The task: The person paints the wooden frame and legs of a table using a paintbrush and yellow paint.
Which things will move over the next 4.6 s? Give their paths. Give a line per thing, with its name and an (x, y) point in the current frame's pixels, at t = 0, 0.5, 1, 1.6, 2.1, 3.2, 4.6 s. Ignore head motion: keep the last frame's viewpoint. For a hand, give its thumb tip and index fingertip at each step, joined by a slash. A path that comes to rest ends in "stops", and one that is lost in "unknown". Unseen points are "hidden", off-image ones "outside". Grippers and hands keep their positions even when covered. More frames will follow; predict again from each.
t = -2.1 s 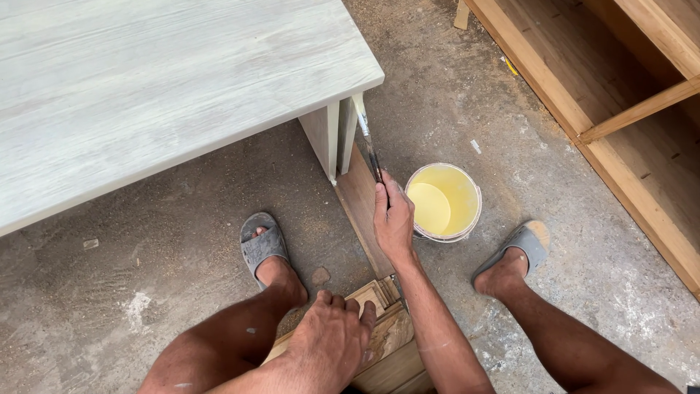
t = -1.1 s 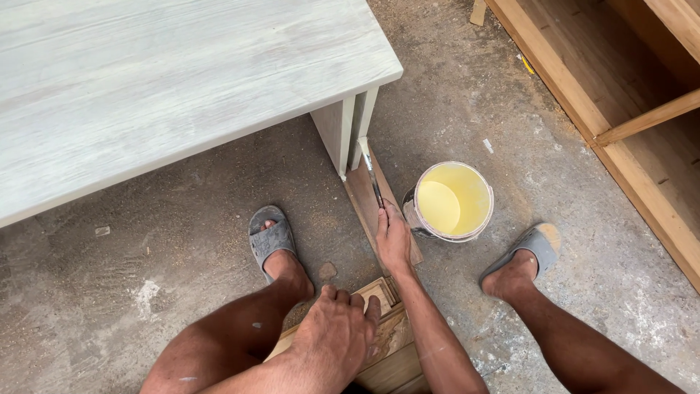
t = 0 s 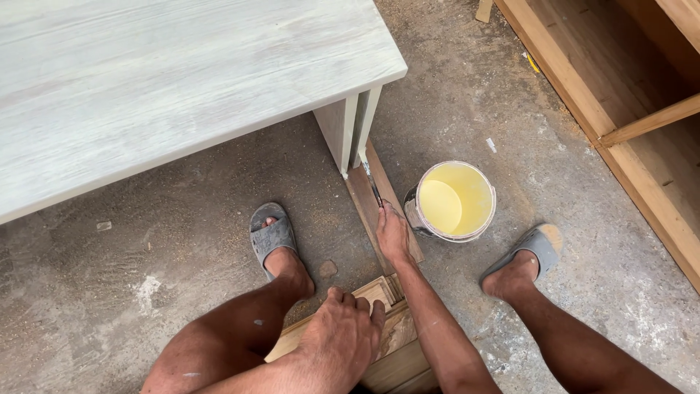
long-handled paintbrush: (376, 195) (375, 203) (383, 181) (369, 199) (370, 202) (375, 195) (403, 167)
left hand: (358, 338)/(372, 302) (360, 344)/(376, 306) (360, 341)/(374, 302) (364, 339)/(375, 305) (369, 337)/(370, 307) (372, 334)/(375, 307) (366, 339)/(378, 303)
right hand: (383, 211)/(382, 202) (382, 216)/(382, 215) (385, 205)/(387, 192) (375, 212)/(375, 207) (376, 214)/(376, 208) (382, 213)/(384, 202) (404, 188)/(404, 169)

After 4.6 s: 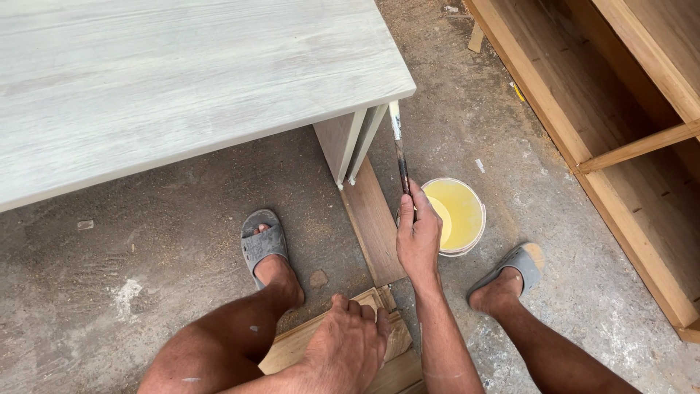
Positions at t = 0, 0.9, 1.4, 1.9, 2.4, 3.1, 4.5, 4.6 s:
long-handled paintbrush: (405, 178) (402, 178) (386, 193) (379, 207) (387, 188) (376, 215) (446, 237) (451, 247)
left hand: (365, 345)/(377, 309) (363, 340)/(377, 304) (363, 344)/(376, 307) (362, 346)/(377, 307) (363, 341)/(375, 304) (369, 343)/(372, 306) (356, 350)/(365, 306) (353, 348)/(363, 303)
right hand: (405, 199)/(405, 181) (403, 204)/(404, 187) (392, 219)/(393, 207) (388, 223)/(387, 211) (394, 208)/(397, 193) (388, 231)/(390, 218) (443, 236)/(436, 222) (450, 243)/(450, 230)

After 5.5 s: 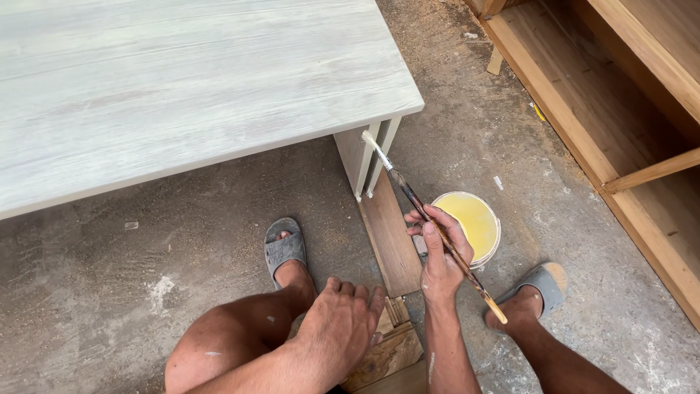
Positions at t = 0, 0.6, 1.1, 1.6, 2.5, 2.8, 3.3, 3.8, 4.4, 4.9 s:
long-handled paintbrush: (431, 223) (432, 214) (504, 238) (466, 235) (515, 275) (483, 240) (431, 207) (460, 195) (415, 206) (473, 191)
left hand: (377, 335)/(374, 291) (376, 336)/(375, 290) (370, 349)/(371, 298) (368, 346)/(367, 295) (338, 300)/(331, 254) (350, 318)/(341, 276) stops
right hand: (425, 224)/(425, 207) (430, 216)/(435, 199) (498, 229)/(502, 218) (459, 234)/(459, 232) (507, 264)/(506, 261) (505, 250)/(494, 245) (433, 209)/(434, 196) (451, 194)/(455, 181) (408, 205)/(409, 188) (469, 188)/(470, 174)

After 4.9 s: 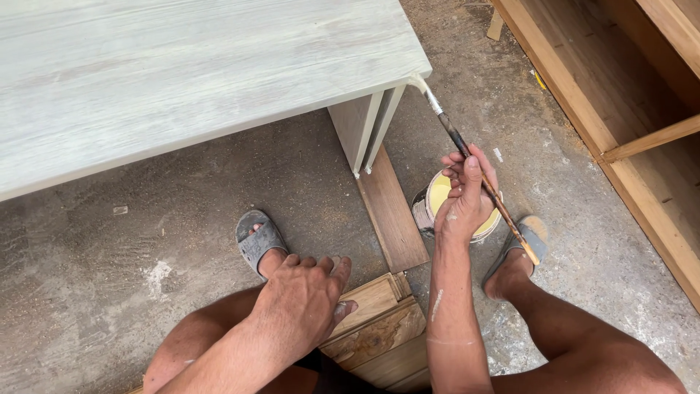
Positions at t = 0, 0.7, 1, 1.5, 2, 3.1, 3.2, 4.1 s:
long-handled paintbrush: (476, 167) (464, 172) (487, 176) (465, 173) (481, 167) (375, 211) (354, 214) (433, 180)
left hand: (351, 303)/(337, 261) (351, 304)/(338, 260) (350, 305)/(338, 262) (351, 304)/(336, 260) (352, 306)/(337, 261) (341, 300)/(325, 258) (331, 294)/(310, 259) (373, 332)/(349, 300)
right hand: (472, 164)/(473, 149) (453, 168)/(454, 152) (485, 169)/(490, 153) (452, 169)/(452, 153) (486, 162)/(482, 148) (372, 200)/(371, 186) (353, 206)/(351, 191) (420, 175)/(416, 159)

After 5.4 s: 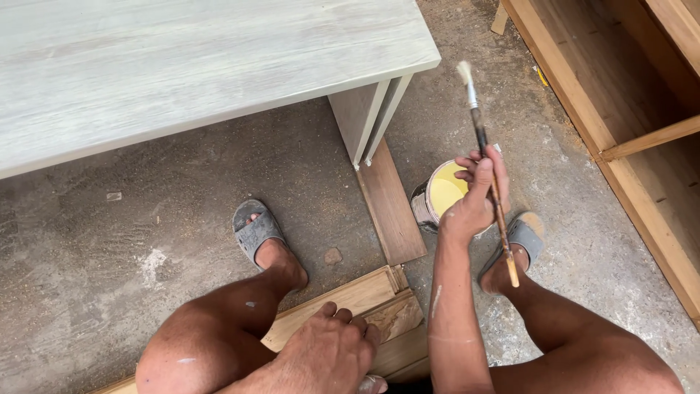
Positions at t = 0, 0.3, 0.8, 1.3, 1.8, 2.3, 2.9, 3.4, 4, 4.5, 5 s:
long-handled paintbrush: (489, 172) (516, 197) (469, 205) (516, 230) (511, 233) (355, 182) (402, 191) (443, 172) (432, 169) (432, 163) (446, 192)
left hand: (381, 384)/(363, 341) (382, 380)/(358, 339) (371, 368)/(345, 329) (371, 359)/(346, 321) (373, 359)/(348, 318) (351, 344)/(345, 322) (353, 342)/(350, 316) (360, 347)/(349, 319) (370, 350)/(347, 319) (374, 352)/(345, 321) (376, 357)/(353, 325)
right hand: (479, 167)/(478, 151) (508, 185)/(499, 181) (462, 210)/(461, 208) (516, 222)/(508, 221) (516, 222)/(511, 224) (368, 185)/(361, 172) (413, 186)/(404, 172) (444, 165)/(433, 153) (432, 161)/(420, 150) (440, 155)/(427, 147) (447, 182)/(441, 166)

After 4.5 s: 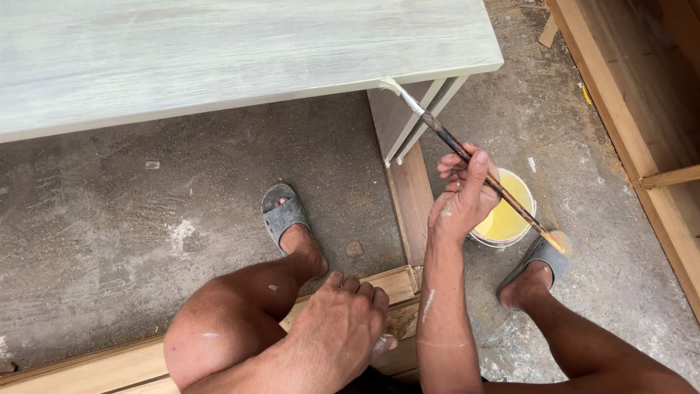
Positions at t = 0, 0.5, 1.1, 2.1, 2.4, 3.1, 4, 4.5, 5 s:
long-handled paintbrush: (474, 165) (485, 195) (489, 178) (425, 186) (469, 196) (443, 188) (379, 187) (347, 197) (466, 190)
left hand: (390, 343)/(365, 310) (393, 349)/(372, 314) (405, 371)/(385, 333) (390, 384)/(388, 369) (392, 382)/(392, 366) (385, 377)/(387, 358) (379, 366)/(386, 346) (387, 372)/(390, 353) (385, 374)/(388, 353)
right hand: (484, 158)/(470, 148) (488, 186)/(482, 169) (491, 175)/(481, 158) (420, 187)/(417, 167) (476, 194)/(468, 175) (437, 185)/(433, 167) (370, 188)/(368, 169) (349, 195)/(349, 176) (465, 187)/(458, 167)

